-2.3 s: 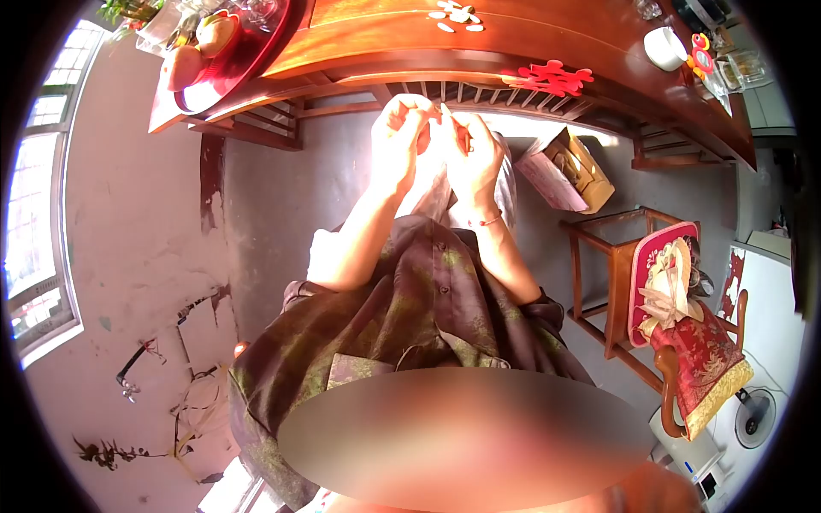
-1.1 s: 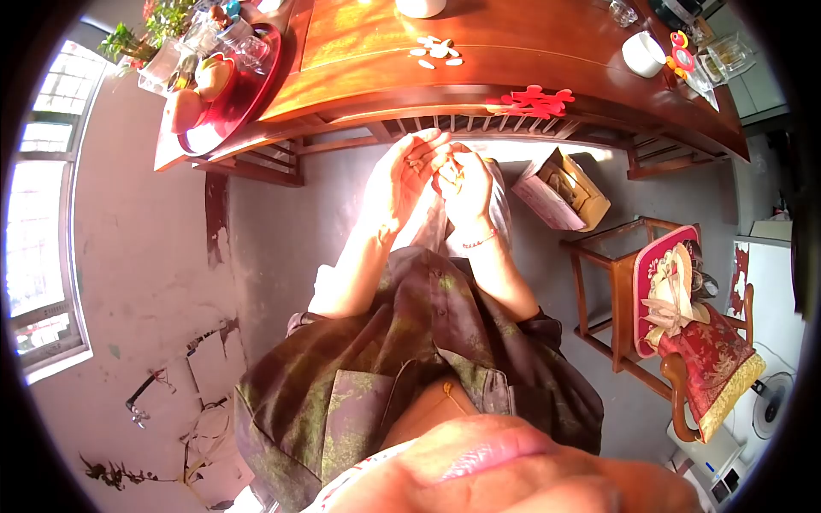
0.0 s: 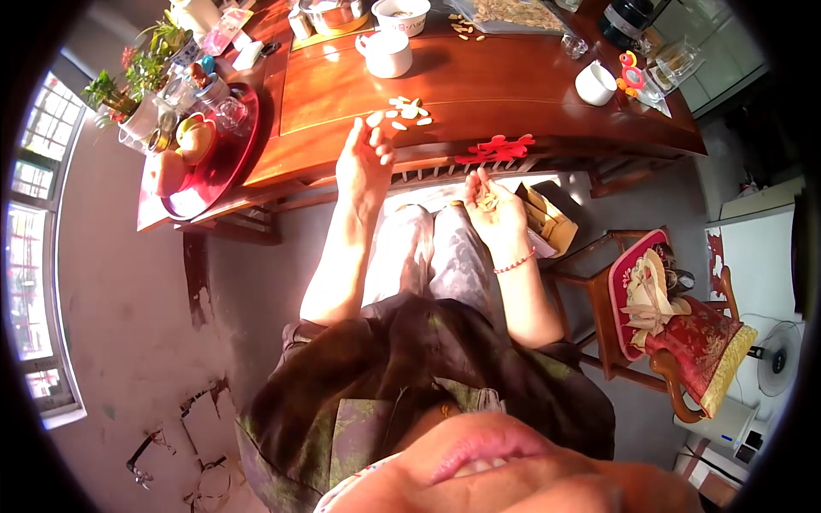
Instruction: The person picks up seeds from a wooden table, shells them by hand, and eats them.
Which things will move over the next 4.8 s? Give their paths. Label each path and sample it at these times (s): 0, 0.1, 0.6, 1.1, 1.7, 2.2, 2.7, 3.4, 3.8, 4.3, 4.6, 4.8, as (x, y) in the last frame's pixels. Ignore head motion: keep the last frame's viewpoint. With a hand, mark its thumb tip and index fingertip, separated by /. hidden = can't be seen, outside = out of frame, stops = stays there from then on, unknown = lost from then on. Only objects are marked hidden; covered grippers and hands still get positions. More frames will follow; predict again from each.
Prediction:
handful of empty seed shells: (486, 201) (494, 197) (502, 89) hidden hidden hidden hidden hidden hidden hidden hidden hidden
left hand: (359, 121)/(377, 116) (356, 109)/(372, 116) (381, 89)/(402, 118) (395, 108)/(405, 125) (386, 96)/(403, 123) (356, 112)/(365, 102) (344, 96)/(351, 80) (396, 116)/(403, 99) (377, 62)/(376, 42) outside outside outside
right hand: (491, 178)/(481, 173) (496, 174)/(486, 167) (508, 72)/(494, 66) outside (512, 3)/(502, 2) (466, 144)/(457, 136) (451, 112)/(449, 103) (416, 132)/(416, 127) (475, 93)/(471, 98) (467, 96)/(468, 98) stops

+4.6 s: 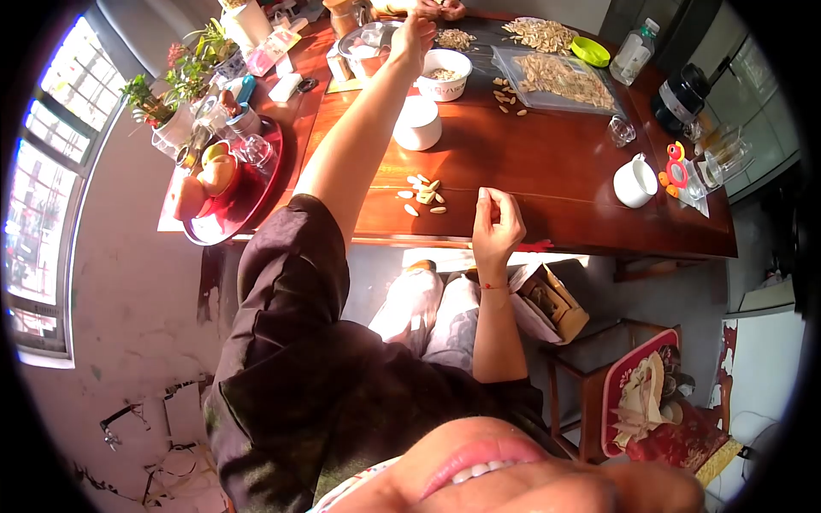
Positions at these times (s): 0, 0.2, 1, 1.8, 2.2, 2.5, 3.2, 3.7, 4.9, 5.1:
left hand: (409, 14)/(424, 17) (435, 7)/(449, 10) (383, 169)/(386, 160) (387, 172)/(384, 164) (392, 175)/(390, 171) (387, 171)/(387, 168) (413, 216)/(410, 180) (418, 208)/(426, 177) (420, 193)/(427, 185) (419, 192)/(424, 186)
right hand: (486, 193)/(487, 194) (486, 194)/(488, 195) (483, 195)/(485, 197) (481, 195)/(485, 198) (481, 197)/(483, 198) (481, 196)/(484, 196) (448, 215)/(460, 201) (439, 206)/(445, 195) (438, 198)/(437, 185) (436, 197)/(435, 186)

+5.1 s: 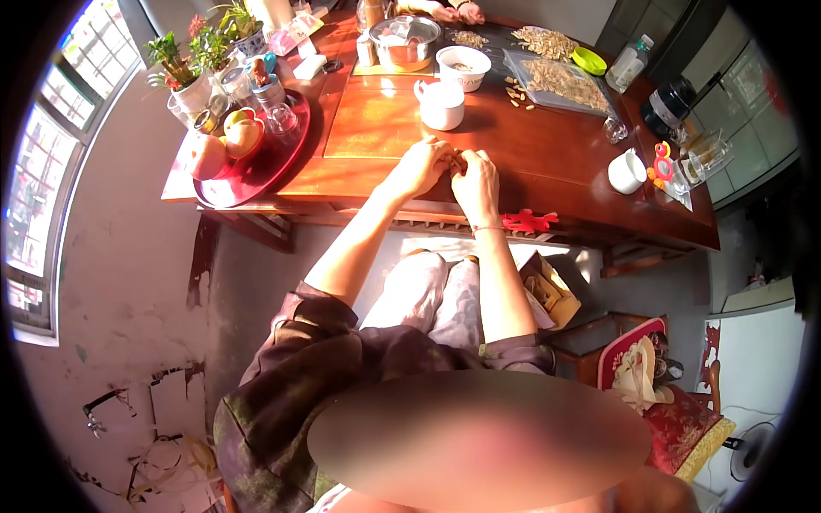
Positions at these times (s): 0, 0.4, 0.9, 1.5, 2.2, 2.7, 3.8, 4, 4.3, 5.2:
handful of pale unshelled seeds: (454, 162) (445, 157) (442, 149) (428, 154) hidden hidden hidden hidden hidden hidden
left hand: (447, 162)/(452, 158) (444, 159)/(445, 151) (442, 149)/(444, 147) (424, 141)/(442, 140) (405, 143)/(409, 167) (385, 206)/(384, 239) (393, 217)/(411, 226) stops
right hand: (461, 169)/(461, 159) (457, 164)/(458, 158) (450, 157)/(447, 149) (438, 156)/(432, 149) (455, 177)/(451, 165) (503, 203)/(501, 193) (510, 209)/(507, 202) (505, 214)/(502, 207) (518, 215)/(515, 211) (505, 199)/(504, 193)

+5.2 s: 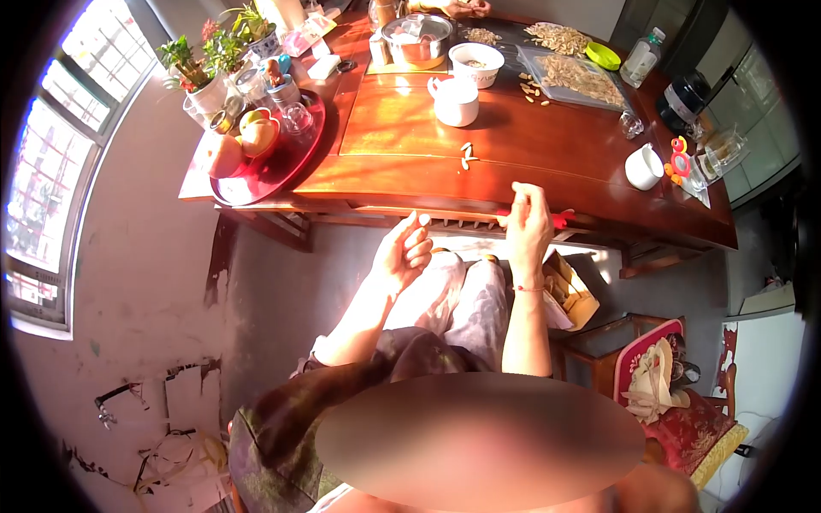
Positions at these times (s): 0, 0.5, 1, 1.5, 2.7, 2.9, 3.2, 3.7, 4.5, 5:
single pale seed: hidden hidden hidden hidden (460, 253) (459, 257) (457, 260) (450, 266) (449, 274) (446, 277)
left hand: (412, 212)/(424, 222) (418, 213)/(428, 222) (417, 215)/(428, 224) (422, 216)/(433, 227) (451, 252)/(454, 254) (451, 258)/(449, 259) (445, 262)/(448, 263) (445, 268)/(445, 269) (445, 279)/(446, 273) (443, 274)/(439, 273)
right hand: (520, 194)/(520, 189) (515, 195)/(515, 189) (535, 200)/(532, 196) (522, 226)/(521, 219) (463, 261)/(468, 253) (462, 266)/(465, 262) (460, 269)/(455, 276) (459, 273)/(454, 282) (460, 275)/(452, 292) (454, 281)/(447, 292)

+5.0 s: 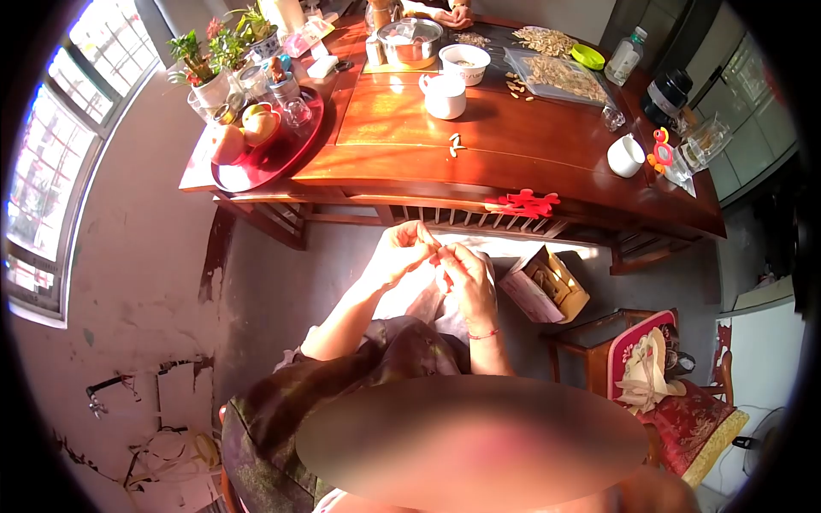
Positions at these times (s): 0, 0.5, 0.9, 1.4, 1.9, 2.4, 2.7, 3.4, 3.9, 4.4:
handful of pale unshelled seeds: hidden hidden hidden hidden hidden (410, 250) (413, 253) (422, 271) (418, 273) (408, 266)
left hand: (432, 246)/(428, 247) (429, 239)/(429, 243) (434, 240)/(432, 242) (430, 238)/(429, 241) (423, 227)/(422, 235) (412, 218)/(415, 221) (418, 221)/(422, 224) (427, 240)/(433, 249) (425, 244)/(430, 250) (413, 235)/(419, 238)
right hand: (443, 253)/(436, 264) (443, 252)/(442, 250) (446, 248)/(443, 252) (441, 249)/(440, 251) (442, 249)/(443, 248) (483, 247)/(475, 258) (483, 251)/(475, 264) (466, 252)/(451, 251) (465, 252)/(455, 254) (462, 258)/(453, 256)

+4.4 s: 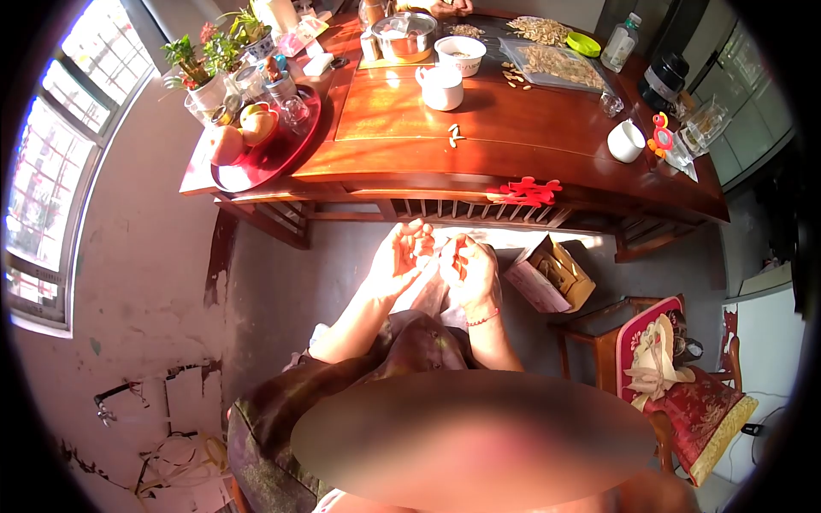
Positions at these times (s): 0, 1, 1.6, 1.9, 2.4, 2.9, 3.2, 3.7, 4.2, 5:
handful of pale unshelled seeds: (412, 258) (431, 255) (441, 254) hidden hidden hidden hidden hidden hidden hidden
left hand: (415, 226)/(421, 229) (431, 224)/(452, 223) (437, 227)/(461, 225) (439, 226)/(464, 225) (448, 237)/(459, 236) (446, 235)/(453, 234) (443, 240)/(450, 241) stops
right hand: (466, 248)/(456, 246) (440, 252)/(442, 244) (452, 246)/(455, 242) (452, 246)/(454, 242) (462, 244)/(465, 243) stops

